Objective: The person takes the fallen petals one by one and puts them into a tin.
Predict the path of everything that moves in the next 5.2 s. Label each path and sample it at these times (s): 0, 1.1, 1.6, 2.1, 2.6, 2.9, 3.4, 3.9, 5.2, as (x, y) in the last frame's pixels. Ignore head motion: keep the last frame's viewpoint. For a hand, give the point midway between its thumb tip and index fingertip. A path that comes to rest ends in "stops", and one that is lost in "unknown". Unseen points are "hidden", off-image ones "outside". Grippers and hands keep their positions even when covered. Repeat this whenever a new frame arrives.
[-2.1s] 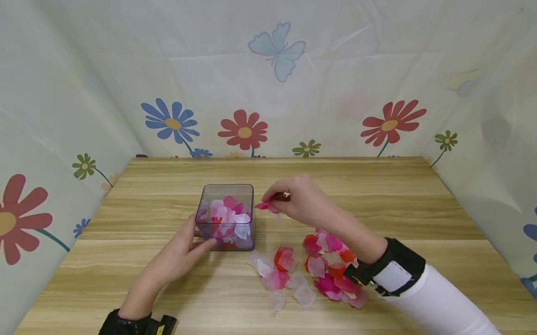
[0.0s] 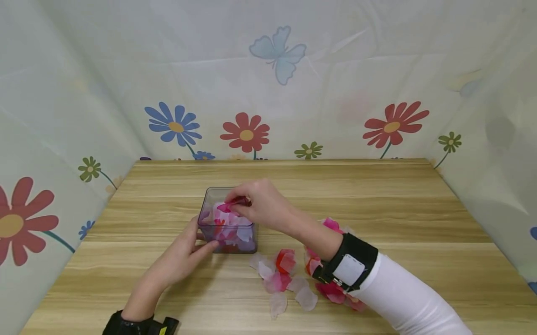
small bunch of pink petals: (227, 208) (226, 221) stops
bunch of red and white petals: (281, 262) (281, 262) (281, 262) (281, 262) (281, 262) (281, 262) (278, 264) (277, 264) (282, 249)
right hand: (233, 205) (247, 194) (265, 198) (280, 234) (280, 256) (277, 261) (277, 265) (280, 269) (287, 250)

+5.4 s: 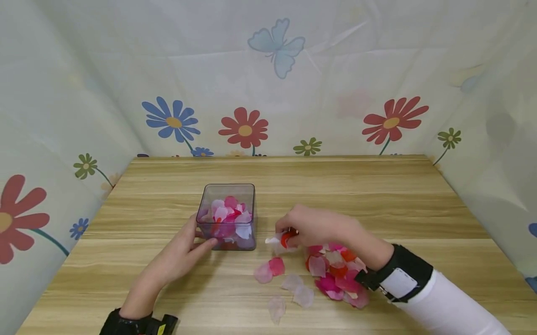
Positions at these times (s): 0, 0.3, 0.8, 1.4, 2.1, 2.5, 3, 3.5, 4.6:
bunch of red and white petals: (283, 240) (283, 231) (279, 214) (270, 199) (246, 189) (233, 190) (225, 201) (226, 204) (225, 211)
right hand: (288, 243) (286, 235) (282, 218) (274, 204) (251, 195) (238, 193) (229, 203) (228, 201) (261, 198)

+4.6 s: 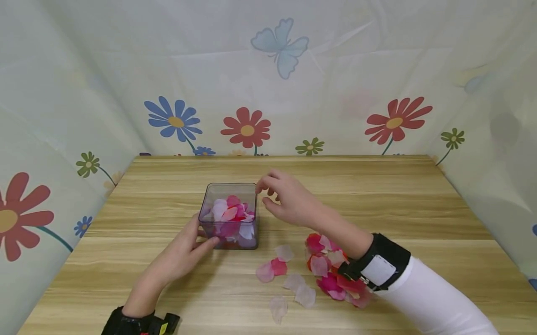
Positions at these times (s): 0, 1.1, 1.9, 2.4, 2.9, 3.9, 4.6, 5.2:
bunch of pink and pale pink petals: (272, 269) (272, 269) (274, 272) (275, 273) (277, 273) (278, 275) (281, 262) (282, 242)
right hand: (265, 198) (285, 262) (285, 278) (283, 276) (282, 272) (285, 271) (285, 261) (288, 241)

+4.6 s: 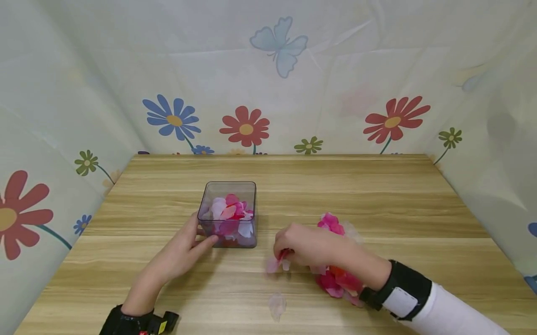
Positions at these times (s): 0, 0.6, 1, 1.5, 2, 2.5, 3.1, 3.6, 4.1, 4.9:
bunch of pink and pale pink petals: (279, 261) (281, 240) (275, 226) (266, 211) (254, 202) (241, 199) (234, 200) (232, 199) (234, 210) (234, 210)
right hand: (283, 259) (286, 240) (281, 228) (272, 213) (259, 204) (248, 199) (240, 199) (237, 198) (237, 196) (271, 196)

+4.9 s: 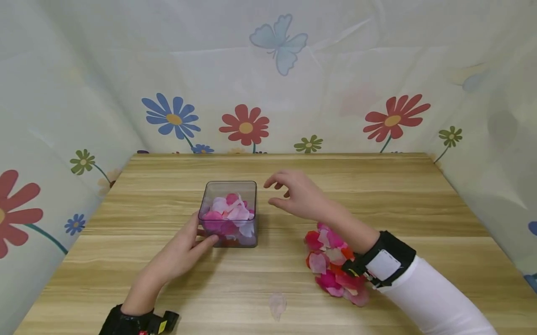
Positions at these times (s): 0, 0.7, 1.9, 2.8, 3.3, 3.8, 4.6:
small bunch of magenta petals: hidden hidden (327, 218) (326, 218) (325, 215) (324, 212) (321, 203)
right hand: (271, 195) (300, 210) (329, 221) (327, 221) (326, 217) (325, 213) (324, 203)

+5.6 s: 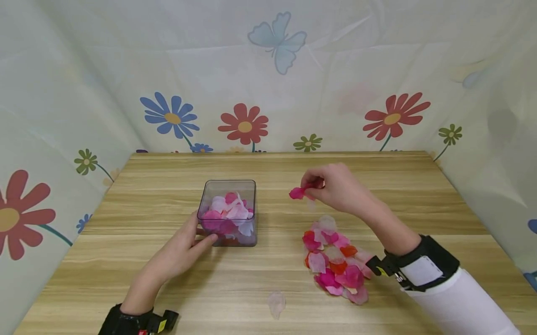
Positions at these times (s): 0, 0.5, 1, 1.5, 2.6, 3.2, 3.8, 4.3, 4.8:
small bunch of magenta petals: (302, 192) (287, 186) (268, 183) (249, 181) (232, 186) (237, 187) (235, 192) (232, 197) (232, 192)
right hand: (306, 191) (293, 186) (275, 183) (257, 182) (238, 185) (236, 188) (233, 194) (226, 201) (241, 187)

